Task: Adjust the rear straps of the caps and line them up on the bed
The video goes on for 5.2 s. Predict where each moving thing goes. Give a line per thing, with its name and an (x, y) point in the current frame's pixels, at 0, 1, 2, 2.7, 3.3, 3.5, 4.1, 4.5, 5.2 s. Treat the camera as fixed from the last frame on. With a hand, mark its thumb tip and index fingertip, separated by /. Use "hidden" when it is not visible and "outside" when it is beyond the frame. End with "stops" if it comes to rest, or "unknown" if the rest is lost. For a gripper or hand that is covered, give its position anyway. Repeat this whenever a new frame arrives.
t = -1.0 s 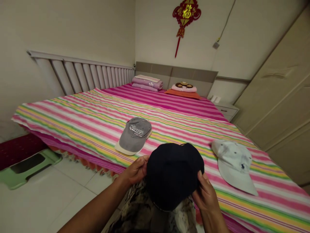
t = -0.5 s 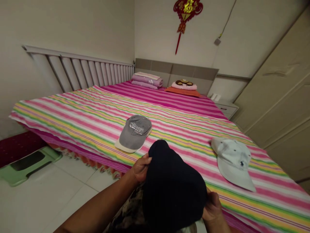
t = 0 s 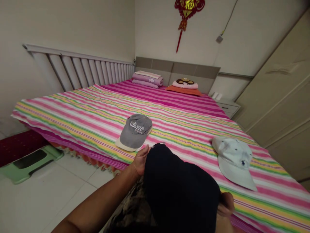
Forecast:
dark navy baseball cap: (180, 193) (168, 204) (167, 210) (162, 202) (163, 209) (163, 211) (164, 213) (162, 215) (163, 216)
left hand: (150, 146)/(159, 153) (174, 170)/(176, 170) (174, 177)/(177, 170) (167, 165)/(169, 161) (169, 166)/(171, 161) (169, 168)/(170, 161) (170, 175)/(172, 167) stops
right hand: (223, 193)/(208, 197) (222, 174)/(212, 186) (179, 169)/(181, 181) (181, 165)/(181, 179) (174, 167)/(177, 180) (173, 166)/(175, 178) (172, 170)/(174, 178) (170, 170)/(173, 176) (172, 169)/(174, 174)

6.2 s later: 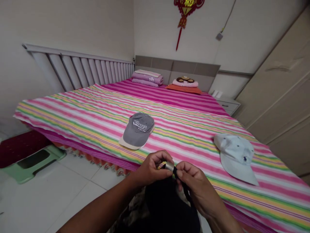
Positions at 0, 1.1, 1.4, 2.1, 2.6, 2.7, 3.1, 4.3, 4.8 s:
dark navy baseball cap: (170, 207) (170, 209) (171, 207) (175, 204) (175, 200) (173, 197) (178, 200) (182, 200) (182, 195)
left hand: (174, 174)/(172, 164) (176, 174)/(175, 162) (171, 166)/(173, 161) (164, 161)/(162, 160) (177, 161)/(172, 166) (175, 157)/(171, 162) (181, 156)/(176, 163) (184, 161)/(177, 165) (186, 158)/(180, 164)
right hand: (175, 169)/(176, 173) (173, 174)/(176, 160) (176, 171)/(174, 162) (176, 172)/(176, 172) (187, 162)/(178, 163) (189, 171)/(181, 177) (191, 167)/(186, 174) (186, 162)/(189, 170) (184, 168)/(182, 164)

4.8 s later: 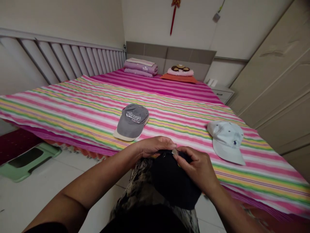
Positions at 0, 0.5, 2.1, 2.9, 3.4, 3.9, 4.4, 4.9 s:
dark navy baseball cap: (174, 180) (175, 181) hidden hidden hidden (178, 161) (195, 147) (206, 124)

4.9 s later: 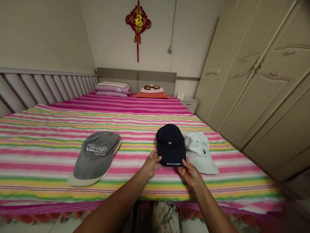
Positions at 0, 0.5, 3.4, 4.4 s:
dark navy baseball cap: (171, 145) (170, 149) (168, 153) (168, 153)
gray baseball cap with white lettering: (96, 153) (96, 153) (102, 140) (139, 205)
left hand: (163, 158)/(159, 151) (165, 162)/(162, 155) (90, 165)/(87, 160) (104, 183)/(115, 178)
right hand: (179, 159)/(181, 159) (182, 163)/(182, 164) (126, 212)/(130, 222) (164, 190)/(149, 193)

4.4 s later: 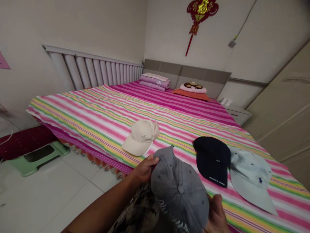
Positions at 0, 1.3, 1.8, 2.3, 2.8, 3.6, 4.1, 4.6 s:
gray baseball cap with white lettering: (180, 192) (174, 223) outside outside (175, 231) stops
left hand: (159, 160)/(165, 160) (182, 180)/(180, 177) (195, 196)/(191, 191) (194, 198)/(190, 183) (183, 181)/(183, 173) (182, 181)/(181, 172) (181, 182)/(181, 174) (185, 189)/(184, 180)
right hand: (215, 192)/(193, 187) (229, 207)/(221, 199) (208, 194)/(204, 202) (199, 188)/(201, 202) (195, 188)/(192, 192) (187, 187)/(187, 193) (186, 185)/(188, 195) (191, 183)/(188, 182)

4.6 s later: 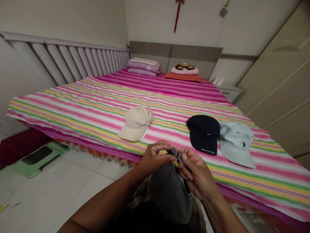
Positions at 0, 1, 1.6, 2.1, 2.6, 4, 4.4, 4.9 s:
gray baseball cap with white lettering: (170, 191) (174, 190) (184, 191) (184, 189) (183, 189) (180, 185) (177, 188) (177, 189)
left hand: (177, 158)/(176, 152) (182, 154)/(178, 156) (180, 152)/(175, 153) (183, 153)/(178, 154) (188, 161)/(185, 158) (187, 162)/(181, 160) (184, 161)/(182, 160) (186, 163)/(184, 162)
right hand: (181, 152)/(179, 153) (181, 162)/(180, 156) (189, 165)/(189, 161) (189, 163)/(190, 158) (187, 160)/(184, 160) (191, 156)/(195, 162) (189, 156)/(194, 160) (188, 162)/(195, 167)

